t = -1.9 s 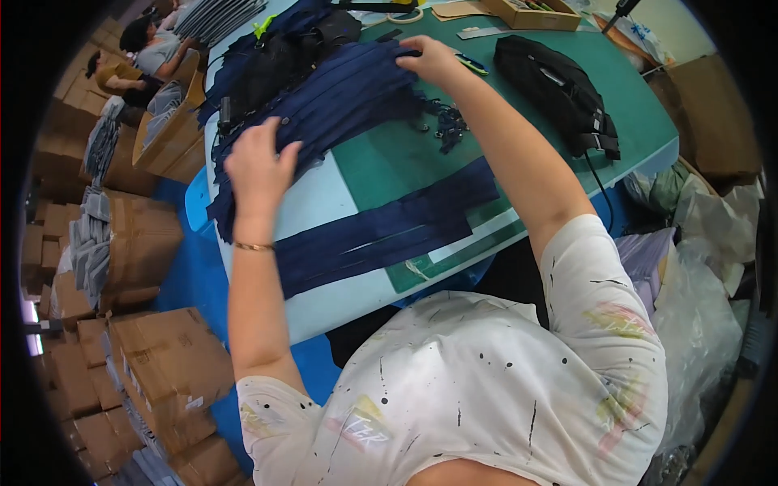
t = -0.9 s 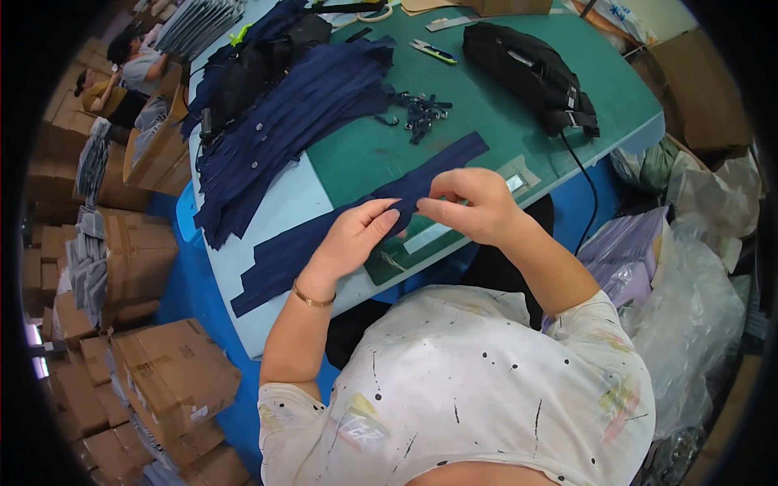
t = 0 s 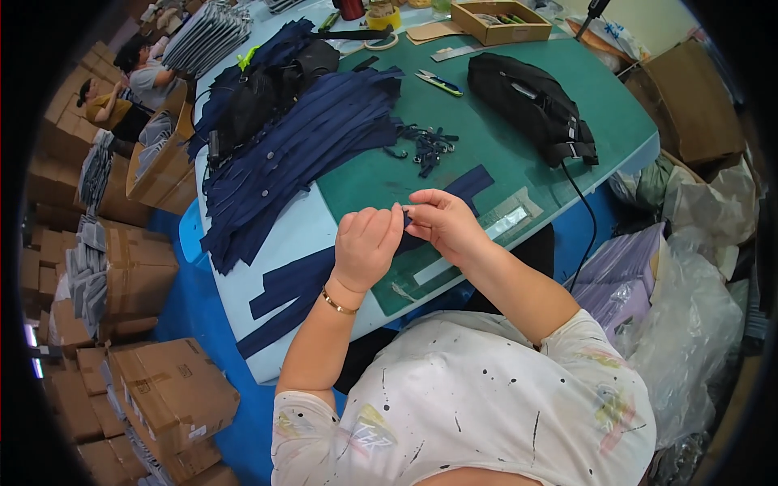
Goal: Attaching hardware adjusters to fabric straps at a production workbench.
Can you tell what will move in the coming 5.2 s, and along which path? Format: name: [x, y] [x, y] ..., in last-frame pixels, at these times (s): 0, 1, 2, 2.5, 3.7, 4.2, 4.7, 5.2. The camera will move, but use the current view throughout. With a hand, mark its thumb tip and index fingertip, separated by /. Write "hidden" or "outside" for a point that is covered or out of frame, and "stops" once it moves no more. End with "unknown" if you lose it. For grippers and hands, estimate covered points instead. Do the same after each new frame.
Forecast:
navy zipper strap: [402, 234] [362, 201] [349, 208] [379, 185] [374, 202] [373, 203] stops
small metal zipper slider: hidden hidden hidden [363, 152] [364, 161] stops
left hand: [396, 227]/[400, 213] [348, 182]/[351, 177] [349, 164]/[345, 155] [365, 167]/[363, 160] [361, 172]/[362, 170] stops
right hand: [411, 204]/[412, 197] [363, 139]/[370, 135] [358, 163]/[354, 142] [372, 152]/[368, 147] [366, 151]/[363, 155] [363, 156]/[363, 160] [364, 163]/[365, 163] [367, 161]/[362, 162]

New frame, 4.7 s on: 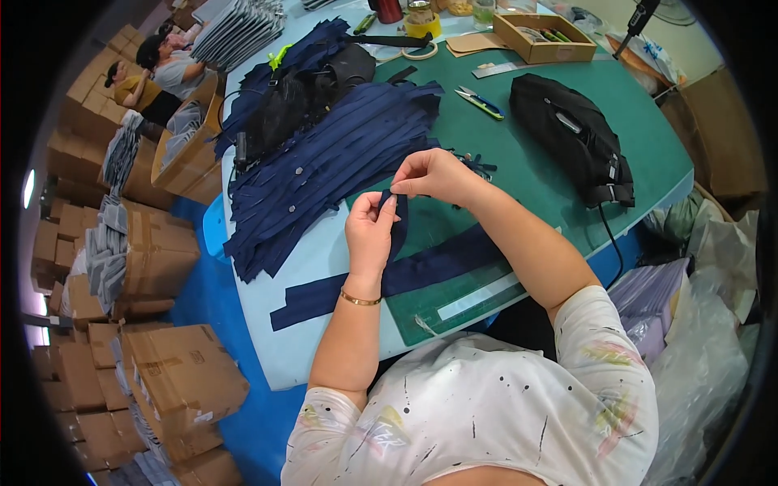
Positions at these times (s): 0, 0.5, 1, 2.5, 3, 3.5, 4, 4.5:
small metal zipper slider: [394, 193] [393, 189] [387, 188] [366, 184] [374, 190] [383, 193] [373, 189] [380, 192]
left hand: [393, 198]/[391, 197] [391, 197]/[389, 195] [386, 195]/[380, 183] [361, 190]/[362, 179] [367, 193]/[370, 184] [375, 194]/[376, 187] [366, 194]/[370, 186] [373, 195]/[375, 186]
right hand: [396, 188]/[397, 188] [399, 187]/[393, 185] [395, 182]/[390, 179] [379, 190]/[382, 191] [386, 195]/[389, 196] [393, 198]/[399, 196] [387, 191]/[391, 190] [392, 198]/[397, 194]

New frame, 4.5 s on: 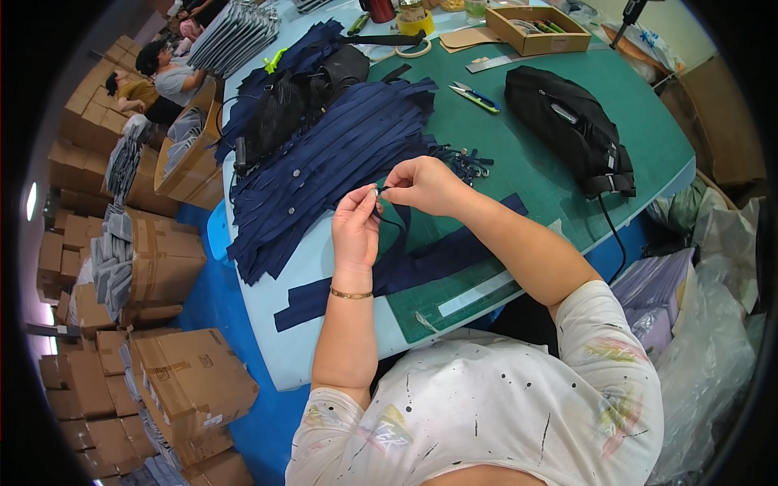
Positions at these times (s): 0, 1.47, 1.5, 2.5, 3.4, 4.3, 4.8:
left hand: [370, 194]/[371, 185] [380, 195]/[381, 192] [380, 195]/[380, 193] [390, 197]/[395, 199] stops
right hand: [389, 197]/[394, 192] [395, 192]/[381, 183] [395, 192]/[381, 183] [395, 188]/[380, 176] [397, 190]/[381, 181] stops

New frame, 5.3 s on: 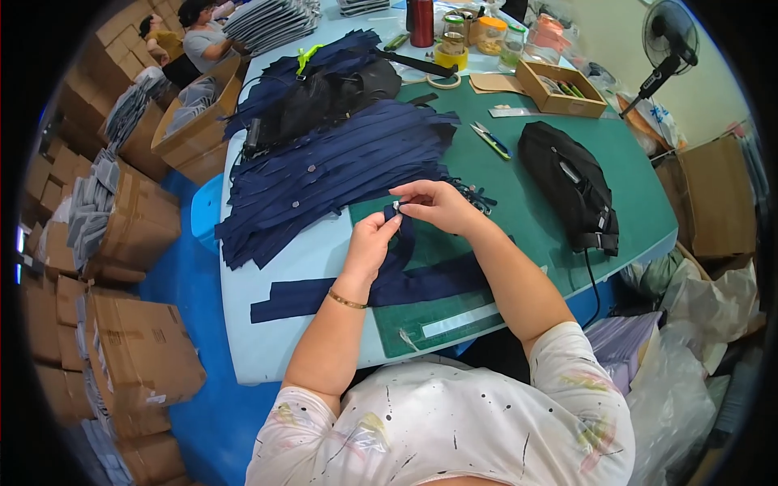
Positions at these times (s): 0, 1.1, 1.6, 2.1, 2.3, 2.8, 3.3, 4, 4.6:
navy zipper strap: [402, 247] [404, 252] [409, 249] [406, 252] [404, 250] [409, 255] [395, 251] [402, 215] [369, 205]
small metal zipper slider: [396, 205] [397, 216] [401, 213] [403, 213] [399, 217] [405, 221] [401, 206] hidden hidden
left hand: [398, 216]/[404, 220] [404, 223]/[403, 236] [407, 222]/[408, 231] [409, 223]/[416, 229] [408, 222]/[414, 229] [410, 228]/[414, 232] [400, 217]/[409, 220] [404, 214]/[406, 223] [322, 247]/[313, 261]
right hand: [404, 210]/[393, 194] [406, 215]/[406, 212] [409, 212]/[409, 206] [412, 213]/[413, 206] [408, 216]/[409, 210] [413, 222]/[418, 214] [419, 183]/[411, 174] [419, 179]/[427, 168] [440, 145]/[444, 146]

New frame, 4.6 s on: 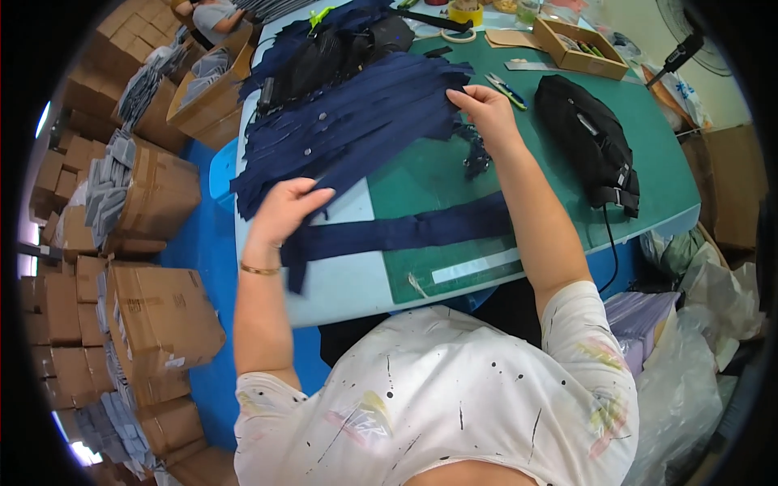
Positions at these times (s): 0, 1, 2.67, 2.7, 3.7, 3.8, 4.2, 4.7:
navy zipper strap: [383, 239] [451, 250] [387, 220] [390, 216] [373, 204] stops
left hand: [330, 194]/[321, 208] [458, 254]/[460, 211] [385, 153]/[394, 151] [385, 149]/[394, 146] [385, 160]/[390, 157] [386, 161]/[391, 158] stops
right hand: [449, 93]/[454, 94] [469, 230]/[475, 219] [471, 160]/[468, 159] [475, 159]/[471, 159] [396, 154]/[390, 148] [398, 155]/[391, 149] [401, 157]/[397, 153] [402, 156]/[398, 153]

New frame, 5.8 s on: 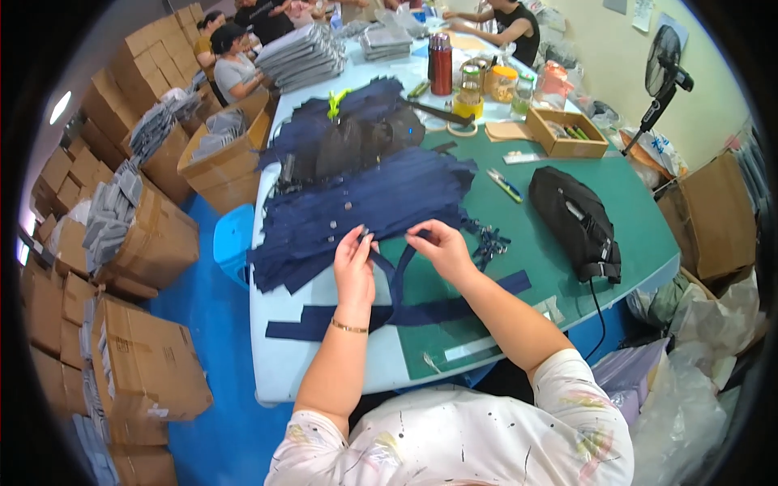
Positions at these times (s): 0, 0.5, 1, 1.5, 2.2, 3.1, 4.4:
navy zipper strap: [396, 279] [407, 300] [410, 301] [407, 302] [406, 302] [408, 299] [406, 307]
small metal zipper slider: [366, 232] [397, 243] [405, 251] [407, 250] [406, 249] [407, 249] [404, 255]
left hand: [367, 240]/[362, 227] [394, 251]/[394, 237] [402, 257]/[405, 245] [403, 254]/[404, 244] [401, 258]/[404, 255] [409, 263]/[411, 272] [405, 266]/[412, 267]
right hand: [410, 241]/[411, 233] [406, 251]/[409, 253] [414, 255]/[418, 256] [411, 257]/[412, 246] [411, 255]/[404, 244] [412, 256]/[404, 243] [410, 258]/[405, 250]

